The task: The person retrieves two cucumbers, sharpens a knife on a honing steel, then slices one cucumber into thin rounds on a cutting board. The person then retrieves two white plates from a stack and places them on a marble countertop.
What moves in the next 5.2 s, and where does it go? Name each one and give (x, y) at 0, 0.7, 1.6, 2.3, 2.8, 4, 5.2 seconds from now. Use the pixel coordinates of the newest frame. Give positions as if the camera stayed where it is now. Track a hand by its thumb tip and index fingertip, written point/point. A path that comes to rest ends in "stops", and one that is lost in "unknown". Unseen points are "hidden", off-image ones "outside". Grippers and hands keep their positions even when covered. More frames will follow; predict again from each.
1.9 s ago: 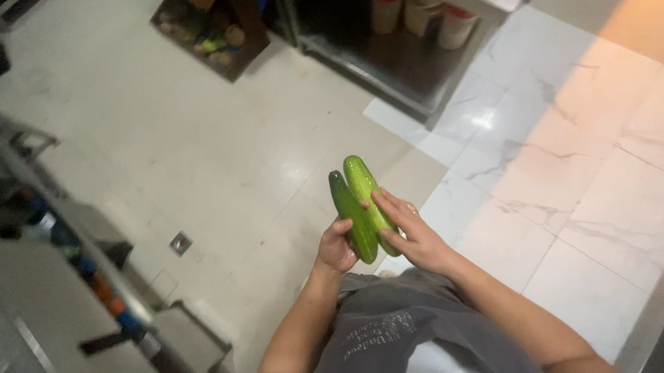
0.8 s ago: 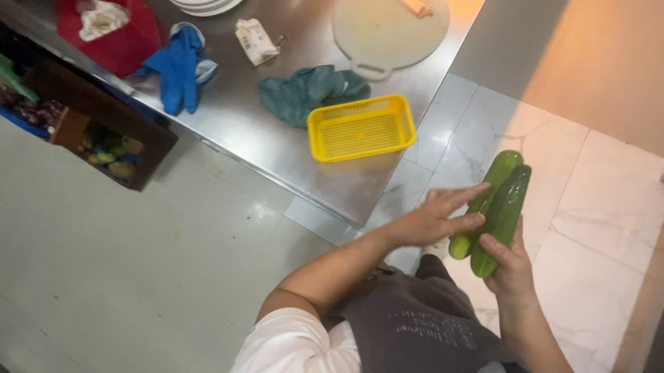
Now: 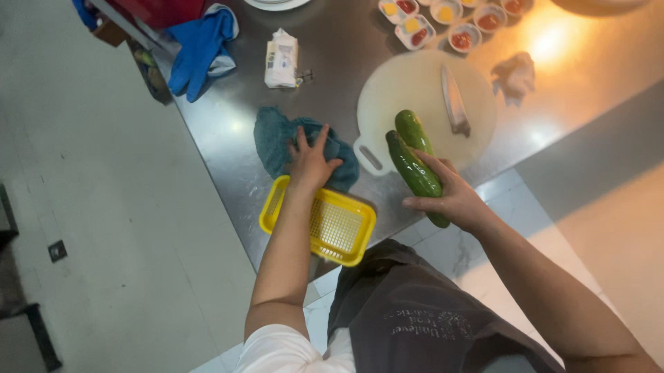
light green cucumber: (417, 143) (331, 84) (332, 76) (426, 110) (432, 144) (418, 124) (417, 132)
dark green cucumber: (416, 176) (317, 103) stops
small kitchen knife: (454, 100) (454, 100) (449, 99) (450, 98) (458, 98) (458, 98) (467, 89)
teal cloth: (301, 150) (281, 139) (293, 138) stops
crumpled white tissue: (515, 77) (515, 77) (515, 77) (515, 77) (515, 59) (497, 92) (516, 103)
left hand: (337, 164)/(327, 129) (304, 144)/(280, 126) (350, 91)/(324, 75) (422, 141)/(402, 99) (425, 163)/(430, 125) (423, 135)/(414, 102) (466, 117)/(464, 101)
right hand: (409, 204)/(417, 154) (296, 139)/(288, 114) (457, 125)/(464, 120) (463, 120)/(477, 80) (514, 64)/(510, 58) (504, 83)/(496, 80) (527, 97)/(527, 89)

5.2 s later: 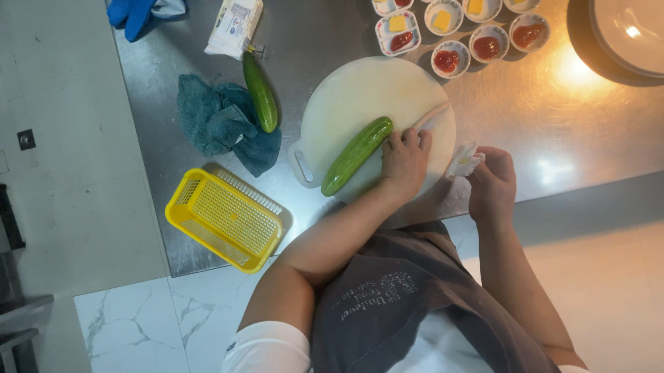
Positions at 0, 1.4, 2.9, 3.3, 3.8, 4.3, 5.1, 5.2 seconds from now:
light green cucumber: (357, 155) (357, 155) (370, 171) (372, 169) (372, 165) (353, 138) (318, 180) (318, 180)
small kitchen knife: (425, 124) (411, 159) (417, 162) (401, 143) (401, 148) (444, 137) (194, 309) (154, 335)
crumpled white tissue: (465, 161) (511, 115) (495, 110) (495, 110) (495, 110) (495, 110) hidden hidden
left hand: (415, 155)/(417, 136) (401, 182)/(400, 167) (380, 190)/(399, 153) (380, 187)/(396, 153) (382, 183)/(395, 147) (368, 145)/(372, 108) (178, 320)/(177, 288) (145, 344)/(139, 322)
right hand: (476, 160)/(481, 150) (527, 121)/(532, 101) (438, 200)/(427, 162) (422, 177)/(411, 144) (420, 182)/(409, 149) (454, 178)/(463, 141) (227, 321)/(196, 310) (190, 348)/(155, 340)

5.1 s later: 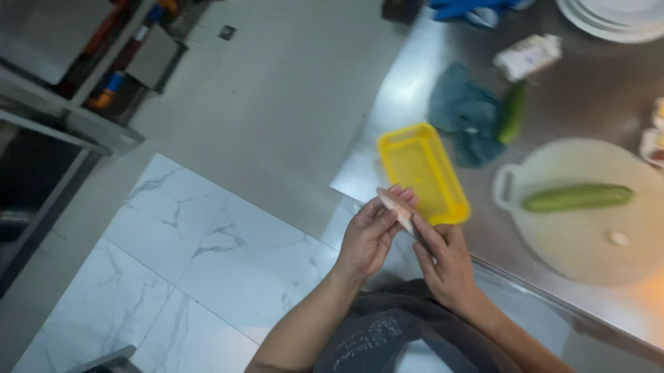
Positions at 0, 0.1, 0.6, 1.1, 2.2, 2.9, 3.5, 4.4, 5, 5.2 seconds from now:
small kitchen knife: (405, 216) (349, 211) (233, 145) (164, 1) outside outside outside outside outside outside
left hand: (392, 213)/(398, 191) (337, 212)/(340, 193) (204, 136)/(213, 132) (141, 39)/(146, 36) outside outside outside outside outside outside
right hand: (415, 246)/(419, 217) (362, 243)/(359, 214) (242, 148)/(235, 160) outside/(167, 18) outside outside outside outside outside outside

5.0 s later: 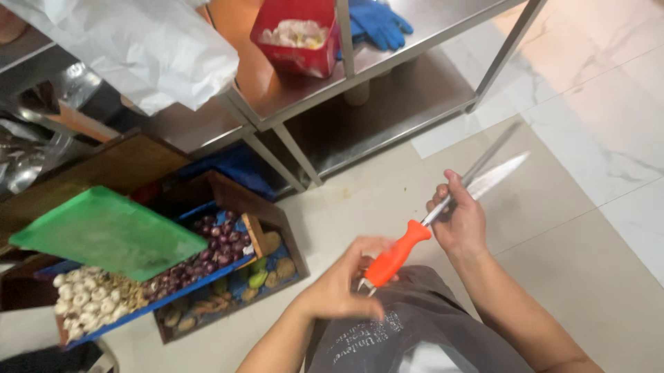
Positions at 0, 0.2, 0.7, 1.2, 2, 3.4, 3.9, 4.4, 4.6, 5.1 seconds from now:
small kitchen knife: (490, 181) (476, 162) (458, 171) (427, 185) (428, 197) (408, 199) (390, 199) (395, 213) (385, 198) (367, 196)
orange-handled honing steel: (441, 207) (439, 183) (383, 184) (378, 197) (387, 193) (376, 187) (368, 180) (355, 184) (380, 191) (370, 186)
left hand: (386, 303)/(388, 250) (397, 257)/(396, 223) (360, 252)/(355, 227) (356, 259)/(352, 233) (354, 254)/(354, 226) (347, 253)/(346, 227) (340, 252)/(339, 227) (333, 252)/(331, 226) (343, 259)/(344, 233) (342, 249)/(341, 224)
right hand: (450, 177)/(444, 175) (446, 178)/(436, 166) (451, 183)/(456, 185) (427, 199)/(429, 198) (425, 207)/(433, 208) (411, 211)/(421, 210) (397, 206)/(389, 224) (396, 211)/(389, 230) (398, 211)/(391, 229) (385, 211)/(394, 200)

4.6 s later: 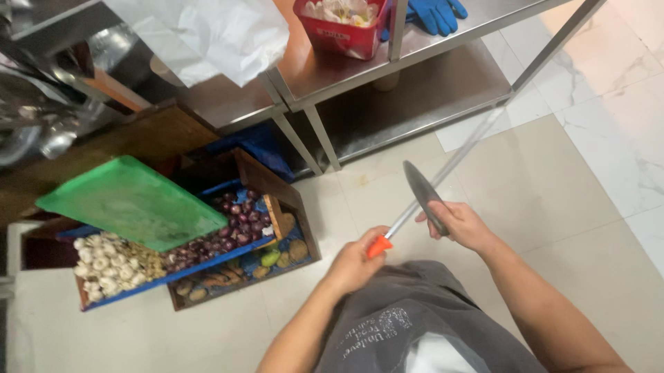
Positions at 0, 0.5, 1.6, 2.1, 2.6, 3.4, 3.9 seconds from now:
small kitchen knife: (425, 197) (407, 193) (420, 190) (421, 192) (448, 196) (422, 203) (378, 187)
orange-handled honing steel: (427, 191) (416, 184) (415, 192) (422, 185) (396, 172) (375, 175) (339, 175)
left hand: (381, 257)/(383, 230) (381, 247)/(381, 221) (371, 257)/(374, 230) (373, 250)/(375, 221) (363, 239)/(363, 209) (344, 243)/(346, 213) (312, 244)/(310, 217)
right hand: (439, 211)/(427, 229) (425, 210)/(435, 200) (438, 210)/(442, 203) (437, 207)/(440, 199) (450, 204)/(441, 206) (434, 196)/(410, 225) (391, 199)/(383, 205)

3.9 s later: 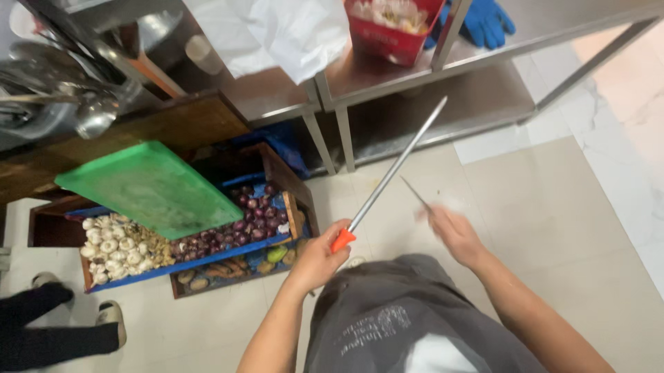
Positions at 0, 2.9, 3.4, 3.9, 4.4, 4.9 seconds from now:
small kitchen knife: (420, 199) (575, 178) (657, 153) outside outside outside
right hand: (435, 214)/(422, 218) (579, 195)/(576, 193) outside/(650, 165) outside outside outside

